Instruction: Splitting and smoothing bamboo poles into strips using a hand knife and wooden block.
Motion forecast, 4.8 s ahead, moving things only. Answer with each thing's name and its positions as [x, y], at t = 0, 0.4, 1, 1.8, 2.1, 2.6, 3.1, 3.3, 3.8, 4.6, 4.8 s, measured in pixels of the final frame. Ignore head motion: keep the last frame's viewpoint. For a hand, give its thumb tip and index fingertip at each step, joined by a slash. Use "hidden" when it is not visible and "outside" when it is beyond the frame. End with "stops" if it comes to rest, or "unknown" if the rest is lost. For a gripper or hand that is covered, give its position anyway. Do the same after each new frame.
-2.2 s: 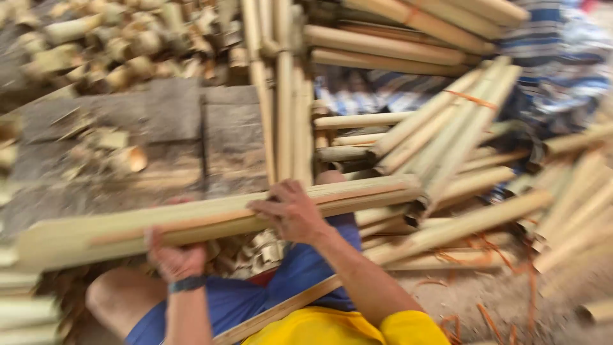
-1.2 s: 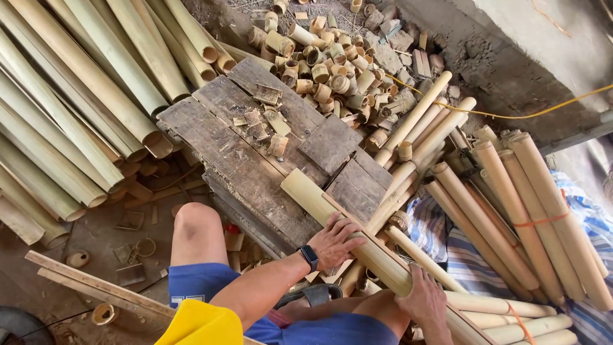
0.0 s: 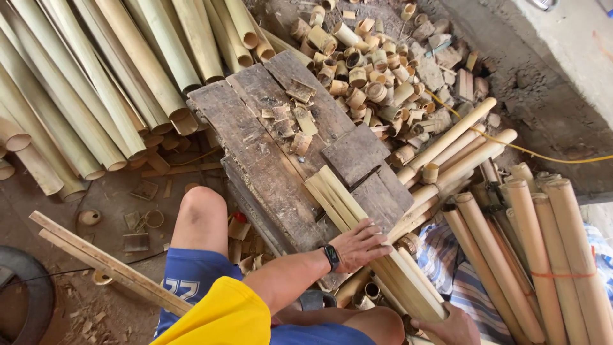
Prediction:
cracked green bamboo pole: [393, 268] [398, 272] [399, 268] [405, 267] [403, 269] [409, 271] [403, 266] stops
left hand: [369, 259]/[391, 247] [371, 271]/[395, 243] [368, 260]/[389, 234] [372, 247]/[397, 229] [372, 248]/[396, 228] [370, 256]/[393, 226] [368, 255]/[388, 228] [369, 253]/[387, 226] [370, 258]/[388, 228] [375, 259]/[391, 229] [376, 260]/[392, 229]
right hand: [414, 324]/[439, 306] [420, 335]/[448, 312] [426, 330]/[453, 309] [442, 314]/[444, 312] [442, 306]/[452, 318] [449, 297]/[451, 310] [444, 293]/[454, 312] [446, 300]/[444, 298] [453, 312]/[439, 288] stops

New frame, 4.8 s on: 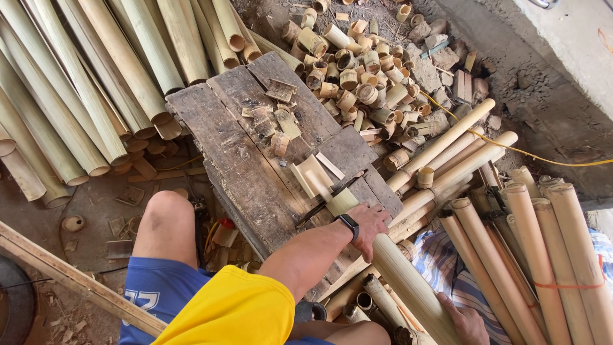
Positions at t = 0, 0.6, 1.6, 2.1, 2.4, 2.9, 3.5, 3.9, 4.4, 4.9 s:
cracked green bamboo pole: [398, 271] [399, 271] [513, 205] [171, 90] [203, 101] [294, 101] [380, 286] [362, 285] [328, 260] [326, 259]
thin bamboo measuring stick: hidden hidden hidden outside outside [563, 344] [411, 323] [376, 289] [351, 276] [346, 274]
left hand: [367, 264]/[384, 233] [367, 265]/[385, 232] [404, 278]/[416, 205] [273, 194]/[271, 147] [282, 187]/[298, 148] [358, 200]/[337, 159] [334, 222]/[334, 202] [298, 203]/[300, 199] [285, 202]/[280, 195] [279, 199]/[276, 192]
right hand: [447, 319]/[437, 291] [449, 319]/[438, 292] outside [428, 234]/[425, 239] [344, 302]/[383, 238] outside outside/[433, 342] [377, 307]/[384, 294] [355, 285]/[359, 277] [351, 287]/[355, 279]

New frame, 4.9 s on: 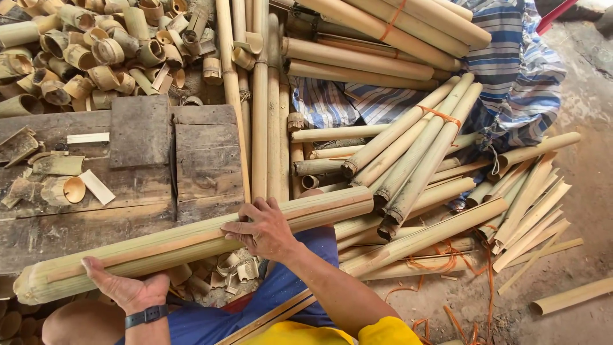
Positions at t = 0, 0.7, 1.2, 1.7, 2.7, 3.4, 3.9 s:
cracked green bamboo pole: [196, 241] [277, 204] [280, 206] [274, 200] [272, 203] [288, 209] [328, 239]
thin bamboo measuring stick: [213, 237] [283, 190] [288, 187] hidden hidden [294, 169] [394, 241]
short bamboo ring offcut: hidden hidden hidden hidden [152, 217] [148, 215] [206, 275]
left hand: [87, 261]/[104, 245] [230, 223]/[223, 220] [235, 223]/[233, 196] [239, 221]/[227, 188] [249, 230]/[227, 203] [247, 248]/[231, 212] [215, 297]/[210, 257]
right hand: [229, 238]/[223, 231] [301, 221]/[296, 183] [309, 218]/[306, 180] [319, 210]/[322, 177] [329, 202]/[335, 178] [338, 207]/[336, 173] [383, 287]/[397, 248]

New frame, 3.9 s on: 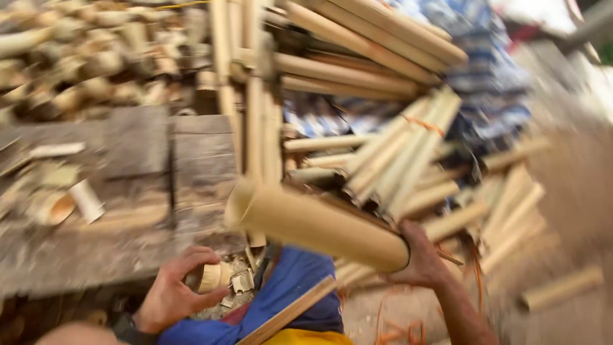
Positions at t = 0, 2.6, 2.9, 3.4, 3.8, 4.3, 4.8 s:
thin bamboo measuring stick: [393, 228] [377, 217] [416, 205] [392, 202] [323, 226] [301, 185] hidden
yellowish bamboo pole: hidden [408, 198] [431, 188] [381, 193] [313, 240] [295, 204] [291, 199]
right hand: [387, 273]/[397, 234] [355, 217]/[356, 227] [395, 210]/[395, 217] [401, 211]/[402, 192] [330, 236]/[323, 218] [334, 215]/[323, 181] [333, 210]/[330, 176]

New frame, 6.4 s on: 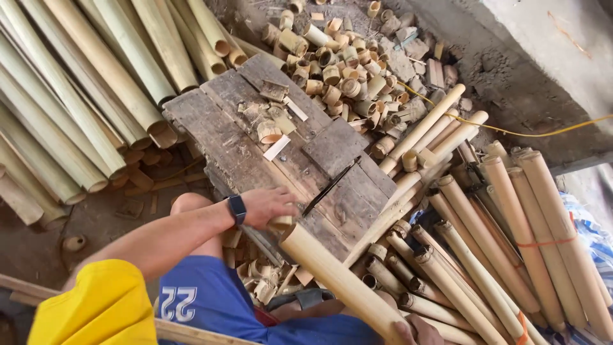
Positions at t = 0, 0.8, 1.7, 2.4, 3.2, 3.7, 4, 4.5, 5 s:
thin bamboo measuring stick: hidden [372, 270] [370, 298] [446, 253] [398, 271] [398, 266] [405, 270] [404, 271] [404, 266]
yellowish bamboo pole: [369, 302] [348, 274] [365, 296] [441, 187] [390, 273] [392, 273] [400, 276] [399, 282] [404, 279]
left hand: [269, 244]/[303, 216] [292, 219]/[290, 181] [296, 220]/[286, 202] [448, 279]/[452, 201] [319, 229]/[328, 180] [306, 211]/[322, 185] [328, 201]/[321, 187] [330, 193]/[319, 189] [332, 191]/[321, 187]
right hand: [399, 326]/[403, 322] [384, 290]/[392, 287] [389, 319]/[370, 300] [441, 327]/[447, 288] [392, 299]/[408, 274] [396, 300]/[410, 270] [397, 299]/[414, 271] [393, 297]/[421, 281] [392, 298]/[420, 281]

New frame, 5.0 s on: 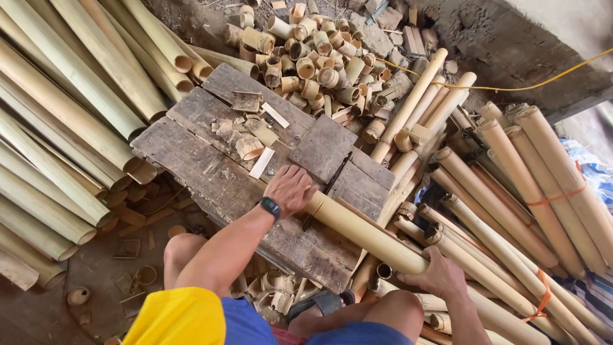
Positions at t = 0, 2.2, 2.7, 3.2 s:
thin bamboo measuring stick: [407, 244] hidden outside outside
slender pale green bamboo pole: hidden [440, 343] outside outside
right hand: [400, 281]/[426, 256] outside [410, 341]/outside outside

